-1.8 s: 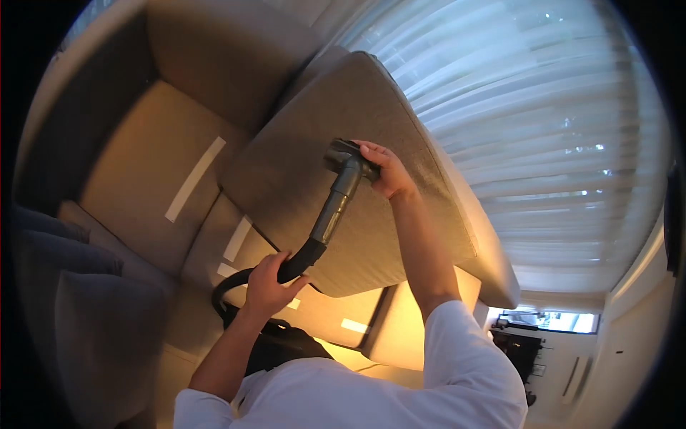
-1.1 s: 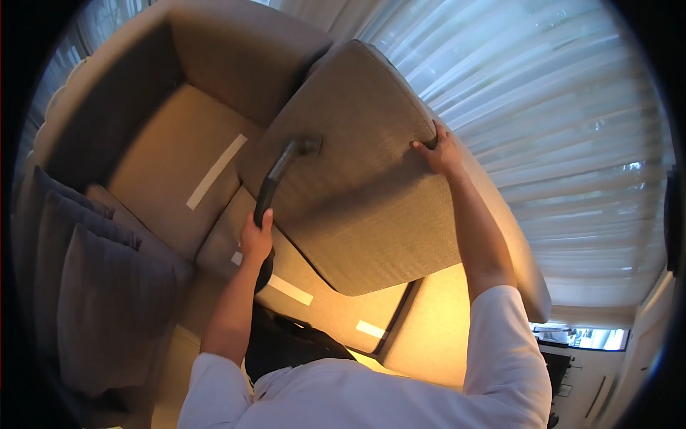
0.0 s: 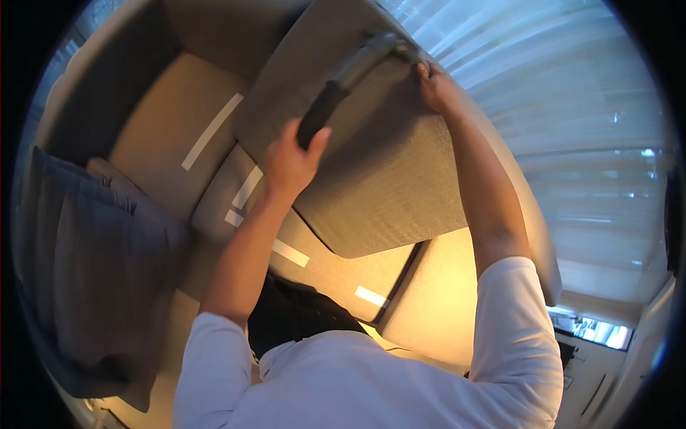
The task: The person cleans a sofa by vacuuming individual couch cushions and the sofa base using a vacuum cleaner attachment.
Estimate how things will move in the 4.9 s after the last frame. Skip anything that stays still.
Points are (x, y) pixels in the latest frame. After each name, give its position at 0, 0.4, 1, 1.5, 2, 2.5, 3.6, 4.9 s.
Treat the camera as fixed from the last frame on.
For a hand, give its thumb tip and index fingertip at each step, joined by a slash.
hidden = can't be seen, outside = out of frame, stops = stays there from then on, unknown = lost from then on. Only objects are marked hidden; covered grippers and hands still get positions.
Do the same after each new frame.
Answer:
black vacuum hose wand with nozzle: (343, 84) (283, 164) (298, 131) (236, 156) (223, 182) (229, 192) (242, 180) (338, 175)
gray square sofa seat cushion: (359, 134) (350, 131) (339, 140) (341, 134) (344, 134) (343, 136) (342, 150) (353, 154)
left hand: (325, 135)/(303, 129) (277, 197)/(262, 194) (289, 167)/(273, 163) (237, 183)/(231, 188) (227, 200)/(226, 208) (232, 204)/(242, 215) (252, 210)/(258, 220) (325, 213)/(312, 204)
right hand: (420, 65)/(429, 62) (423, 67)/(431, 64) (418, 66)/(432, 65) (418, 66)/(429, 68) (421, 66)/(433, 67) (418, 67)/(431, 67) (415, 69)/(428, 68) (450, 117)/(458, 111)

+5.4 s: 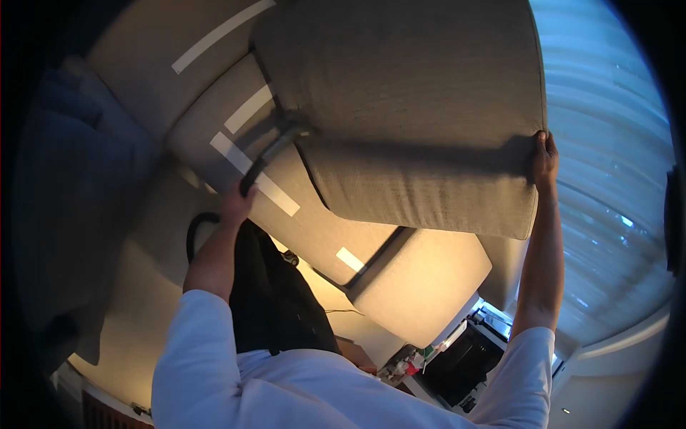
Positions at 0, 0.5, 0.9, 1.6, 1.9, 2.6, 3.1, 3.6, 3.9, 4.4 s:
black vacuum hose wand with nozzle: (266, 157) (265, 165) (255, 153) (326, 206) (508, 193) (466, 203) (303, 201) (268, 202) (279, 186) (296, 216)
gray square sofa seat cushion: (407, 113) (409, 95) (413, 102) (431, 140) (438, 138) (425, 135) (420, 143) (415, 133) (415, 128) (417, 134)
left hand: (259, 186)/(248, 180) (266, 187)/(257, 190) (255, 169)/(262, 184) (318, 239)/(312, 243) (464, 222)/(445, 208) (430, 233)/(411, 220) (303, 230)/(289, 225) (271, 223)/(264, 224) (281, 206)/(289, 218) (295, 233)/(301, 246)
right hand: (542, 131)/(537, 126) (537, 130)/(540, 126) (539, 134)/(539, 129) (541, 169)/(548, 150) (529, 195)/(543, 177) (530, 188)/(538, 170) (530, 187)/(536, 171) (532, 184)/(535, 171) (532, 184)/(536, 172) (531, 182)/(543, 173)

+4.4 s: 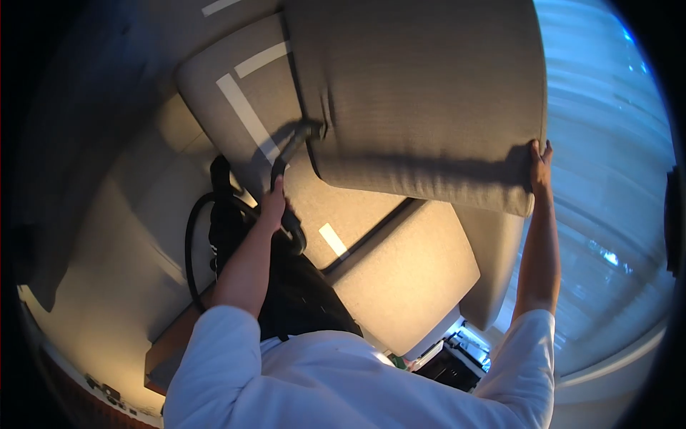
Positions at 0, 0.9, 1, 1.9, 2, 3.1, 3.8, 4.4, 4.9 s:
black vacuum hose wand with nozzle: (285, 156) (350, 155) (352, 159) (453, 207) (485, 221) (287, 182) (291, 170) (276, 114) (287, 93)
gray square sofa seat cushion: (420, 91) (456, 102) (456, 103) (448, 112) (447, 109) (422, 114) (422, 95) stops
left hand: (280, 173)/(284, 191) (334, 182)/(319, 173) (336, 192)/(320, 183) (426, 231)/(411, 213) (459, 242)/(446, 224) (276, 203)/(264, 194) (275, 173)/(266, 157) (258, 134)/(246, 140) (264, 101)/(245, 92)
right hand: (534, 138)/(545, 140) (529, 181)/(541, 168) (531, 181)/(541, 168) (555, 193)/(538, 178) (558, 196)/(539, 180) (537, 173)/(535, 173) stops

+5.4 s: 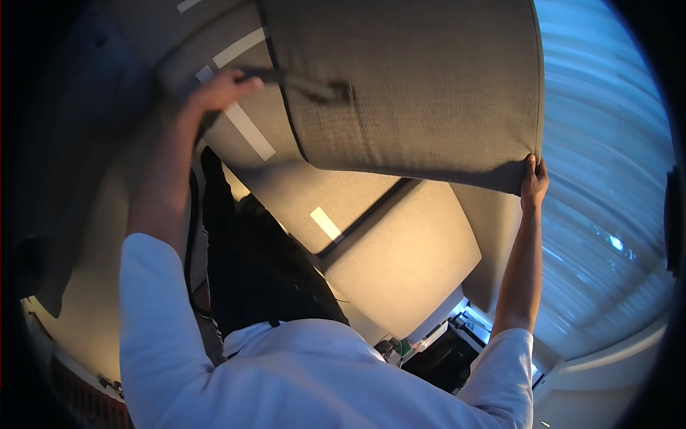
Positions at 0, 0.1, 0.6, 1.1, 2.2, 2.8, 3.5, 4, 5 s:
black vacuum hose wand with nozzle: (282, 77) (262, 47) (263, 36) (300, 100) (252, 94) (274, 143) (127, 76) (80, 65) (204, 52)
gray square sofa seat cushion: (405, 77) (406, 77) (406, 71) (406, 66) (409, 71) (406, 73) (473, 98) (496, 272) (383, 281)
left hand: (261, 84)/(243, 84) (242, 65)/(228, 76) (243, 55)/(233, 73) (280, 125)/(263, 116) (256, 120)/(252, 133) (280, 167)/(276, 177) (126, 135)/(131, 143) (76, 124)/(80, 138) (163, 97)/(150, 122)
right hand: (532, 153)/(531, 151) (531, 153)/(530, 152) (532, 153)/(532, 151) (531, 152)/(531, 149) (531, 152)/(531, 150) (531, 151)/(532, 151) (519, 197)/(516, 201) (518, 360)/(518, 359) (351, 371)/(355, 371)

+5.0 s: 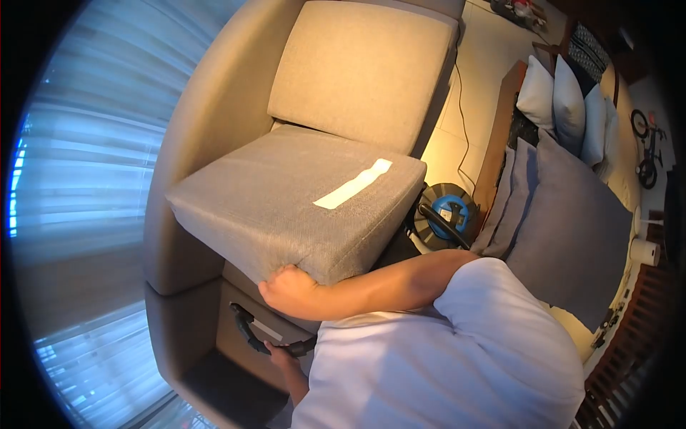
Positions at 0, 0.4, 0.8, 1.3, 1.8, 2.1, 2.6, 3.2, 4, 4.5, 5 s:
black vacuum hose wand with nozzle: (248, 334) (256, 349) (252, 350) (260, 358) (284, 367) (291, 356) (255, 340) (284, 335) (271, 295) (276, 289) (226, 280)
gray square sofa seat cushion: (300, 198) (259, 164) (250, 110) (328, 97) (322, 105) (307, 101) (316, 99) (308, 103) (301, 117) stops
left hand: (264, 341)/(277, 342) (268, 348)/(279, 348) (268, 351)/(279, 352) (270, 354)/(285, 356) (296, 358)/(314, 369) (305, 348)/(320, 360) (270, 330)/(285, 353) (306, 328)/(305, 347) (286, 294)/(284, 299) (288, 295)/(287, 298) (234, 279)/(236, 283)
right hand: (275, 292)/(277, 288) (222, 169)/(222, 167) outside (401, 20)/(421, 14) (359, 51)/(368, 53) (341, 97)/(355, 87) (370, 128)/(369, 146) (349, 164)/(366, 173) (225, 217)/(225, 211) (156, 251)/(150, 240) (157, 248)/(149, 239)

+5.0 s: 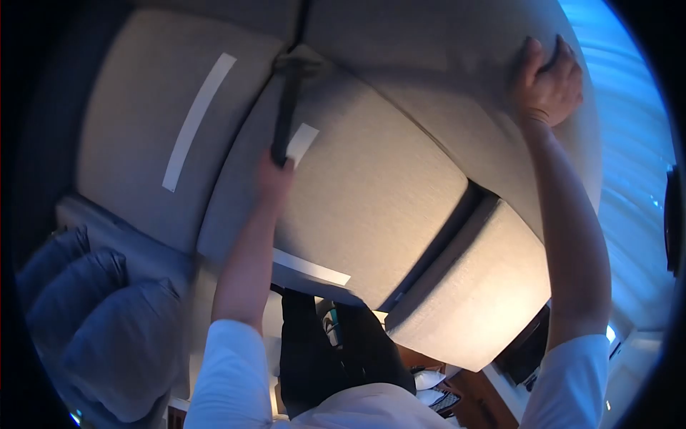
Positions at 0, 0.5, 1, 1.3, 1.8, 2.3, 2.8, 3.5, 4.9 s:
black vacuum hose wand with nozzle: (286, 116) (381, 174) (448, 224) (317, 289) (247, 233) (249, 159) (231, 219) (202, 153) (173, 215)

